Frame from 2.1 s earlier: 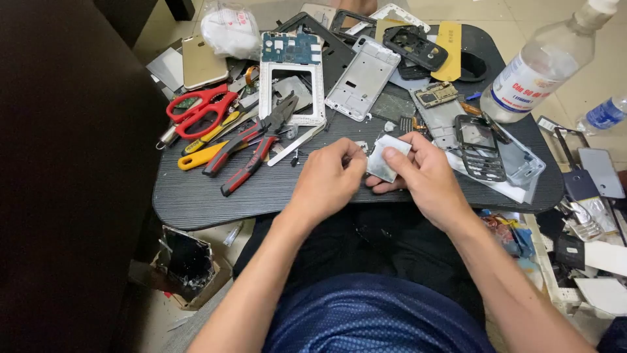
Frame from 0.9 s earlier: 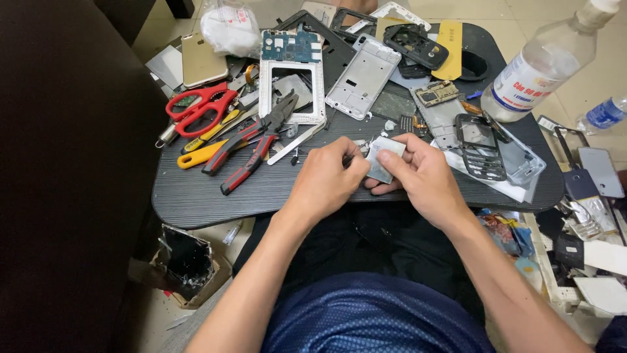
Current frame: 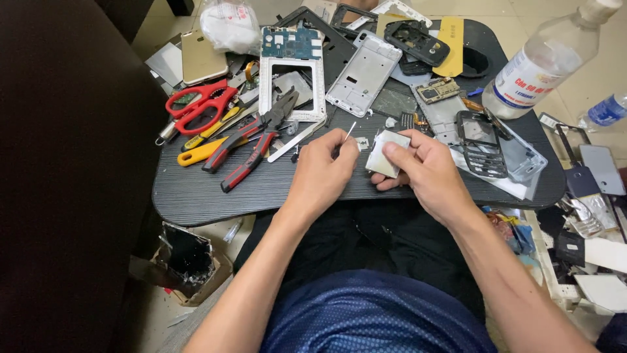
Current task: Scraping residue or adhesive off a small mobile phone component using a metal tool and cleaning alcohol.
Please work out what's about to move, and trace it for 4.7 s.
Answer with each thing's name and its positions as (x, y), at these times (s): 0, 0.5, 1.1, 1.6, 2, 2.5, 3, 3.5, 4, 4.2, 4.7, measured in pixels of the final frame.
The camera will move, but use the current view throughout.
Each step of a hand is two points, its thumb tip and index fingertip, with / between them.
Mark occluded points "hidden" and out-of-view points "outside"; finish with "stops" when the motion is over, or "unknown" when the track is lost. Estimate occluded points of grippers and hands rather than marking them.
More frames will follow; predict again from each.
thin metal scraping tool: (346, 136) (357, 157) hidden hidden hidden hidden hidden hidden hidden hidden hidden
left hand: (347, 146)/(355, 161) (353, 168)/(359, 154) (358, 178)/(359, 173) (360, 178)/(362, 177) (359, 179)/(361, 174) (362, 182)/(359, 176) (360, 180)/(357, 178) (365, 181)/(360, 175) (371, 174)/(363, 160) (365, 178)/(362, 170) (371, 175)/(361, 172)
right hand: (387, 144)/(382, 144) (385, 153)/(394, 143) (372, 184)/(379, 140) (374, 176)/(384, 143) stops

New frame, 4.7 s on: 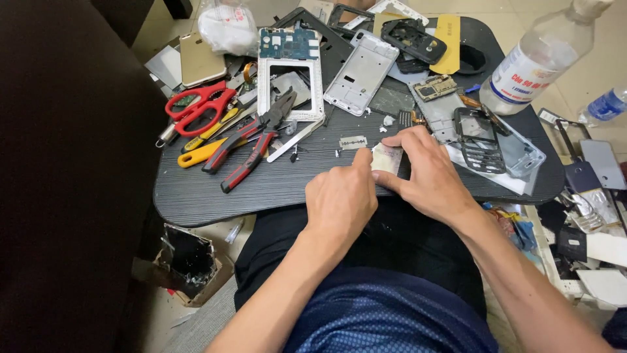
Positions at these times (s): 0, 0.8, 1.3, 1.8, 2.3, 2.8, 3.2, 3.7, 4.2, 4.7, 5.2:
left hand: (371, 172)/(360, 169) (371, 170)/(367, 157) (370, 172)/(363, 163) (370, 172)/(364, 162) (365, 150)/(364, 145) (365, 144)/(362, 141) (367, 163)/(364, 159) (368, 164)/(364, 160) (367, 164)/(361, 162) (367, 163)/(363, 159) (372, 164)/(363, 158)

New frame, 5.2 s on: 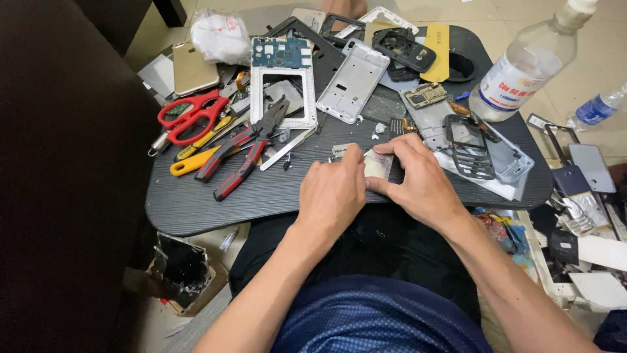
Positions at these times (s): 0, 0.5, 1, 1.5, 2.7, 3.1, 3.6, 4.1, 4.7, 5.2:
thin metal scraping tool: hidden hidden hidden (369, 147) hidden hidden (354, 137) (347, 148) (353, 160) (342, 153)
left hand: (364, 170)/(355, 163) (363, 161)/(359, 159) (364, 162)/(358, 162) (361, 155)/(357, 154) (365, 155)/(359, 155) (364, 159)/(359, 159) (354, 150)/(351, 140) (362, 155)/(356, 143) (352, 156)/(353, 156) (345, 152)/(347, 157)
right hand: (366, 183)/(376, 149) (366, 184)/(375, 150) (367, 181)/(377, 148) (365, 180)/(378, 149) (363, 180)/(379, 148) (364, 181)/(377, 149) (376, 184)/(386, 141) (375, 166)/(374, 136) (376, 174)/(371, 144) (373, 176)/(368, 146)

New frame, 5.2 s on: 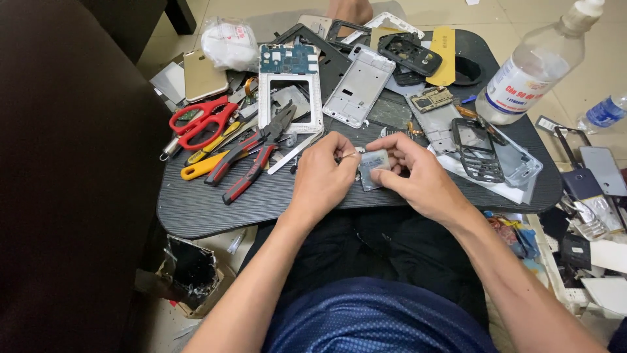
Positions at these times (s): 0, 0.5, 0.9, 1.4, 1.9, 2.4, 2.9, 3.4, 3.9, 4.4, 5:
small silver phone screen component: (374, 169) (374, 165) (375, 165) (375, 164) (374, 163) (381, 155) (382, 161) (380, 163) (382, 160) (382, 161) (381, 165)
thin metal scraping tool: (346, 157) (335, 144) (340, 153) (353, 164) (351, 159) (342, 155) (347, 161) (338, 156) (342, 154) (340, 157) (347, 147)
double-edged razor blade: (357, 151) (357, 151) (357, 151) (357, 151) (357, 151) (357, 151) (357, 151) (357, 151) (357, 151) (357, 151) (346, 132)
left hand: (349, 155)/(351, 160) (331, 144)/(340, 161) (348, 156)/(354, 147) (356, 155)/(357, 158) (351, 152)/(355, 158) (347, 155)/(349, 154) (346, 156)/(361, 155) (340, 152)/(355, 158) (351, 151)/(357, 140) (356, 150)/(353, 153) (346, 154)/(343, 143)
right hand: (377, 179)/(372, 150) (377, 175)/(378, 145) (371, 170)/(383, 145) (372, 172)/(379, 147) (374, 167)/(378, 142) (379, 156)/(389, 135) (386, 157)/(393, 143) (385, 159)/(385, 149) (384, 160)/(386, 148) (374, 161)/(385, 148) (367, 180)/(379, 152)

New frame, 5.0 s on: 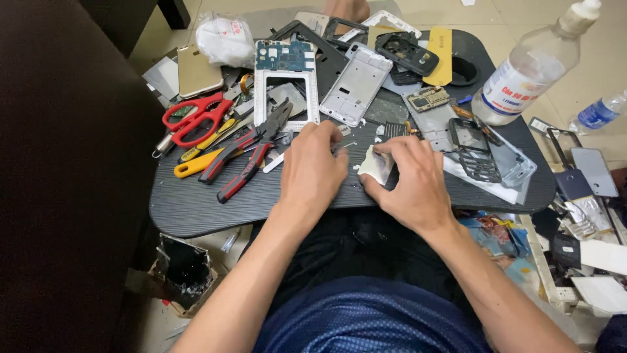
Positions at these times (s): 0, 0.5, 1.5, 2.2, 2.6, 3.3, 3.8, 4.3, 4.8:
thin metal scraping tool: (343, 146) (340, 156) (334, 179) (340, 178) hidden hidden hidden hidden hidden
left hand: (341, 154)/(338, 142) (344, 168)/(342, 169) (348, 169)/(353, 176) (346, 179)/(349, 171) (345, 179)/(348, 171) (350, 175)/(351, 167) (347, 174)/(351, 167) (348, 171)/(351, 165) (351, 173)/(343, 160)
right hand: (362, 179)/(375, 152) (361, 177)/(371, 151) (368, 167)/(367, 169) (363, 172)/(380, 145) (354, 177)/(368, 150) (356, 177)/(371, 148) stops

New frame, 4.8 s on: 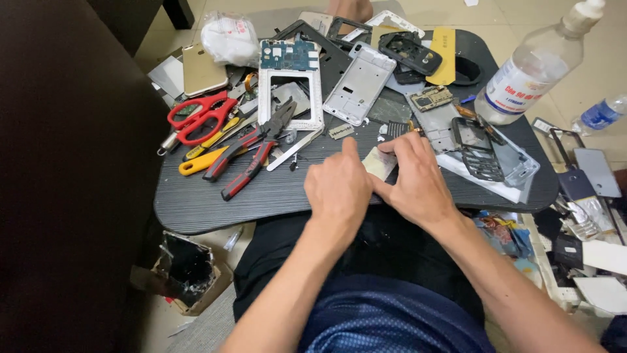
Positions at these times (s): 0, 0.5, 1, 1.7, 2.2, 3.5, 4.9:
small silver phone screen component: (379, 164) (378, 163) (394, 157) (391, 164) (381, 160) stops
thin metal scraping tool: hidden hidden (356, 139) (358, 162) hidden hidden hidden
left hand: (357, 170)/(349, 156) (352, 169)/(353, 166) (350, 150)/(356, 148) (367, 159)/(373, 159) (359, 151)/(368, 158) (365, 149)/(370, 161) (339, 136)/(345, 129)
right hand: (365, 177)/(380, 149) (364, 177)/(381, 149) (379, 171)/(397, 136) (384, 171)/(391, 144) (378, 163)/(382, 141) (378, 165)/(379, 144) (383, 177)/(374, 137)

